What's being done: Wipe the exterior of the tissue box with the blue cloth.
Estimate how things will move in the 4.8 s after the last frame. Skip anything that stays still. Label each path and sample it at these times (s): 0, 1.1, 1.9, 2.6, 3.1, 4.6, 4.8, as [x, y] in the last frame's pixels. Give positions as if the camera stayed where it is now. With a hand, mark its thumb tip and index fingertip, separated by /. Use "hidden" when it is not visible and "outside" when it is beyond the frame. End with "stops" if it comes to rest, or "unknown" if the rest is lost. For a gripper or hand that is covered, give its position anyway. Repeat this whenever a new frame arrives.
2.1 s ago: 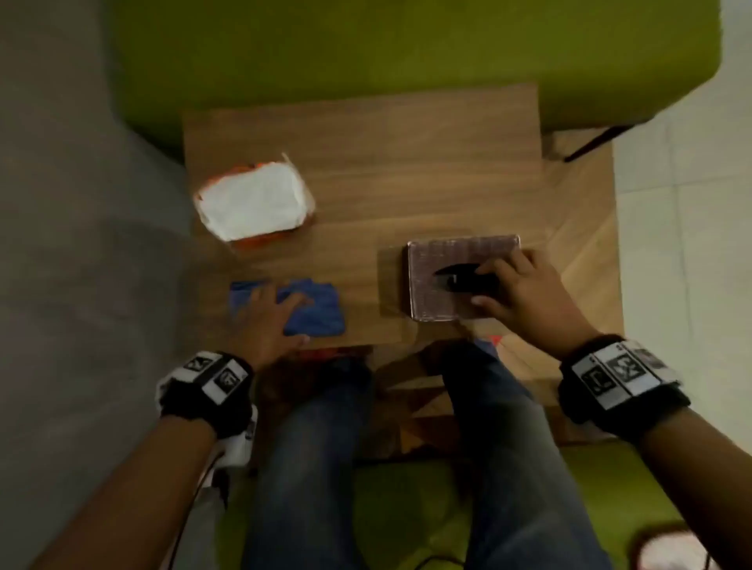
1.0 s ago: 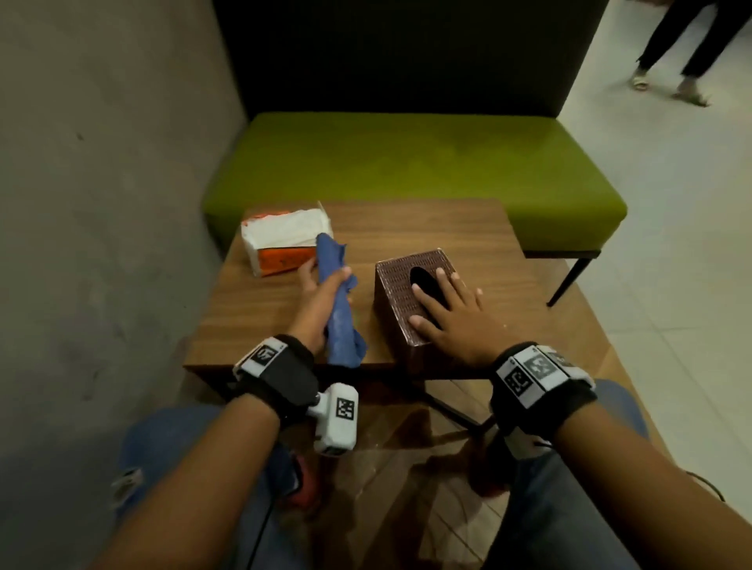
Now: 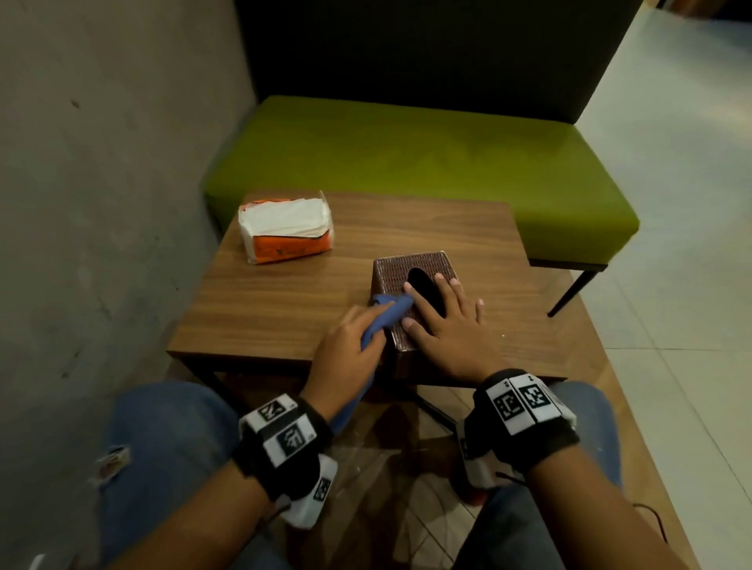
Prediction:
blue cloth: [378, 327] [376, 297] [368, 325] [353, 296] [350, 309] [358, 296] [366, 354]
brown woven tissue box: [417, 301] [418, 301] [425, 317] [411, 328] [410, 324] [416, 333] [410, 332]
left hand: [381, 328]/[391, 303] [376, 298]/[383, 278] [370, 325]/[383, 313] [358, 300]/[362, 282] [356, 314]/[363, 306] [362, 301]/[368, 302] [372, 363]/[378, 351]
right hand: [406, 317]/[406, 280] [403, 316]/[406, 281] [413, 333]/[413, 286] [396, 330]/[417, 295] [394, 323]/[402, 283] [397, 341]/[392, 284] [400, 340]/[392, 284]

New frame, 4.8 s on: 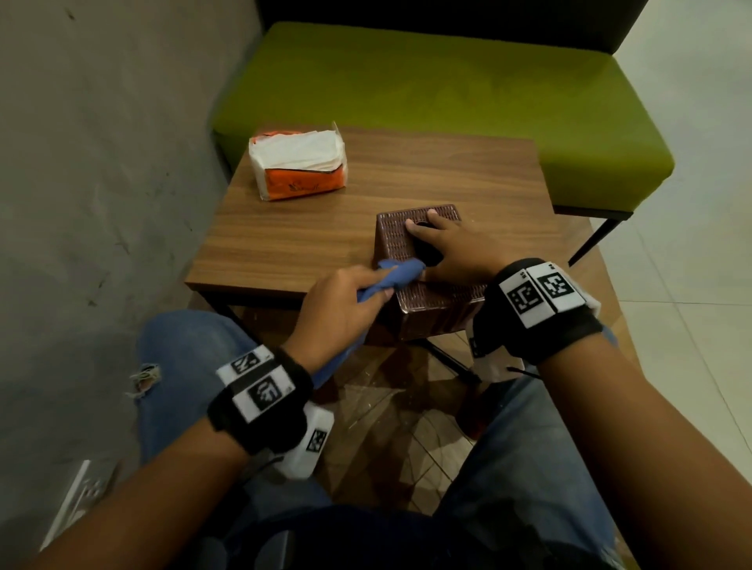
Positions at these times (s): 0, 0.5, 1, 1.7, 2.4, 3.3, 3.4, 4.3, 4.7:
blue cloth: [382, 283] [382, 308] [388, 328] [355, 247] [370, 244] [371, 255] [371, 240] [344, 208] [384, 236]
brown woven tissue box: [425, 266] [424, 260] [428, 259] [428, 253] [433, 256] [427, 270] [425, 273] [413, 255] [422, 248]
left hand: [388, 290]/[394, 281] [386, 314]/[395, 301] [390, 332]/[399, 320] [360, 216]/[367, 216] [372, 247]/[375, 247] [359, 266]/[371, 239] [361, 249]/[369, 225] [352, 213]/[348, 192] [378, 253]/[387, 236]
right hand: [415, 272]/[409, 216] [409, 259]/[409, 214] [408, 255]/[415, 213] [399, 258]/[400, 217] [397, 256]/[401, 218] [423, 278]/[421, 231] [420, 284]/[420, 231] [387, 303]/[463, 226] [404, 292]/[466, 225]

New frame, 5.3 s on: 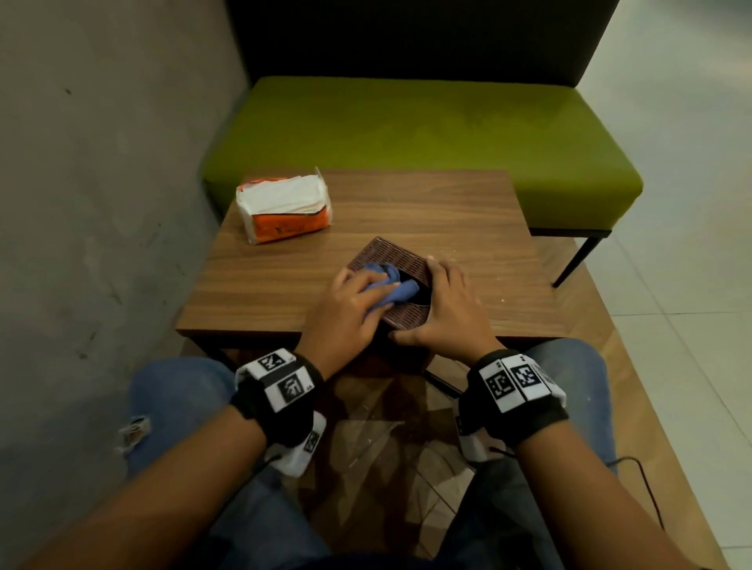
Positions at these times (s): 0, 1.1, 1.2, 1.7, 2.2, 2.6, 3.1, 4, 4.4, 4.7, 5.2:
blue cloth: [390, 287] [310, 243] [304, 226] [357, 283] [368, 299] [396, 306] [359, 279] [439, 248] [438, 258] [405, 249] [410, 244]
brown woven tissue box: [394, 287] [385, 289] [385, 289] [386, 287] [382, 287] [378, 285] [396, 285] [390, 284] [386, 285] [393, 289] [394, 288]
left hand: [386, 300]/[391, 285] [319, 233]/[295, 221] [314, 216]/[286, 201] [376, 296]/[366, 272] [379, 305]/[375, 273] [402, 320]/[404, 288] [373, 283]/[363, 256] [448, 261]/[441, 240] [446, 269]/[442, 250] [416, 261]/[412, 237] [421, 258]/[415, 233]
right hand: [391, 333]/[429, 255] [391, 332]/[422, 251] [390, 331]/[423, 250] [391, 332]/[423, 253] [388, 332]/[419, 254] [388, 328]/[421, 253] [390, 344]/[461, 255] [394, 335]/[436, 275] [394, 339]/[436, 277] [396, 341]/[437, 269] [400, 342]/[435, 268]

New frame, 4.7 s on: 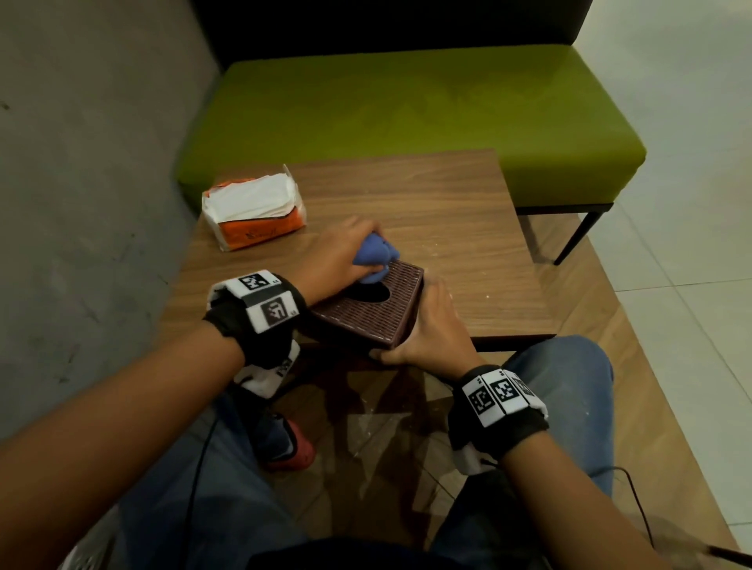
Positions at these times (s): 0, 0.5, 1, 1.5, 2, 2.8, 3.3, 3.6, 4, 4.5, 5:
blue cloth: [374, 255] [380, 248] [291, 285] [298, 284] [276, 255] [306, 297] [336, 250] [390, 283] [396, 278] [373, 289] [334, 305]
brown woven tissue box: [365, 297] [365, 297] [356, 295] [357, 293] [353, 294] [364, 287] [364, 286] [365, 282] [360, 283] [353, 290] [347, 303]
left hand: [386, 267]/[381, 241] [392, 263]/[385, 235] [308, 288]/[297, 266] [309, 283]/[300, 264] [243, 231]/[255, 216] [311, 316]/[318, 287] [348, 250]/[336, 232] [402, 267]/[371, 267] [404, 258]/[383, 266] [382, 280]/[364, 283] [342, 302]/[339, 296]
right hand: [370, 353]/[412, 271] [373, 355]/[410, 271] [368, 354]/[405, 272] [370, 350]/[404, 270] [368, 347]/[436, 241] [356, 303]/[394, 245] [355, 307]/[407, 237] [359, 307]/[406, 241] [356, 310]/[405, 244] [348, 314]/[397, 243] [348, 324]/[373, 245]

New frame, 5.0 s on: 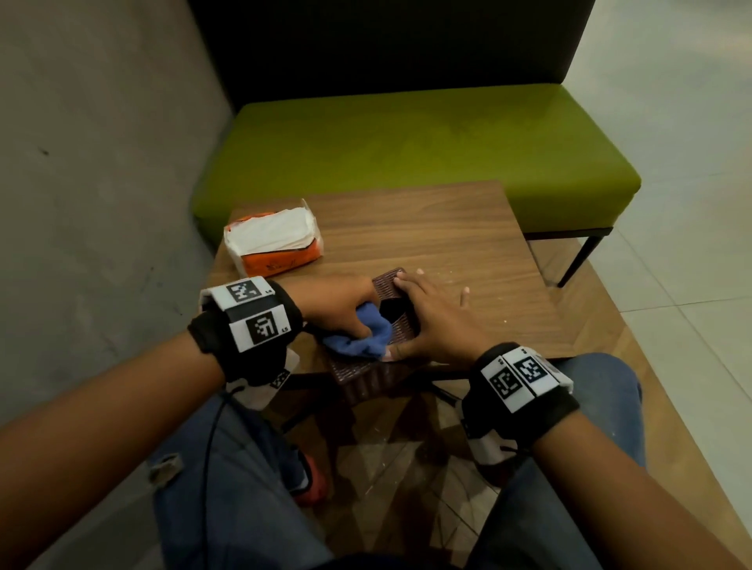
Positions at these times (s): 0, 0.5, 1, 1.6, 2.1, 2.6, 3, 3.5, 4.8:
blue cloth: [362, 334] [321, 283] [355, 298] [358, 319] [334, 352] [355, 359] [342, 336] [340, 345] [322, 326]
brown woven tissue box: [374, 331] [376, 317] [386, 308] [387, 309] [389, 310] [387, 311] [377, 313] [359, 310] [356, 326]
left hand: [370, 331]/[366, 325] [327, 239]/[311, 232] [369, 295]/[343, 289] [378, 311]/[365, 310] [386, 320]/[387, 322] [395, 316]/[387, 323] [357, 339]/[371, 334] [371, 322]/[367, 316] [352, 329]/[356, 323]
right hand: [377, 353]/[396, 274] [368, 330]/[419, 259] [349, 353]/[408, 281] [349, 358]/[405, 282] [359, 356]/[407, 280] [360, 359]/[396, 283] [370, 376]/[387, 284] [352, 370]/[394, 282] [384, 381]/[390, 278]

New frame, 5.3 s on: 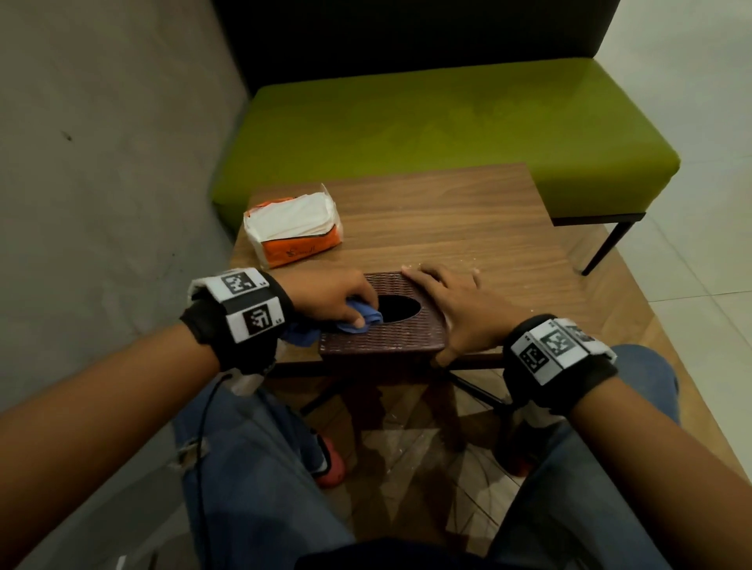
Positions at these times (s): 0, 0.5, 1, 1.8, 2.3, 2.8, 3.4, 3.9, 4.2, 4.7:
blue cloth: [341, 319] [383, 352] [356, 307] [369, 317] [369, 257] [360, 251] [350, 227] [353, 242] [386, 253] [353, 238]
brown woven tissue box: [383, 317] [427, 329] [416, 325] [416, 306] [428, 273] [370, 283] [351, 257] [358, 271] [353, 276] [367, 282]
left hand: [363, 322]/[371, 315] [433, 340]/[418, 333] [373, 281]/[381, 270] [378, 328]/[371, 293] [419, 276]/[386, 217] [341, 310]/[378, 215] [333, 250]/[378, 199] [362, 236]/[358, 229] [392, 252]/[388, 242] [363, 240]/[355, 228]
right hand: [430, 361]/[407, 265] [429, 281]/[427, 253] [427, 271]/[430, 238] [424, 295]/[418, 245] [442, 278]/[498, 232] [390, 328]/[403, 236] [362, 304]/[389, 232] [363, 320]/[390, 252] [363, 326]/[395, 257] [370, 331]/[405, 263]

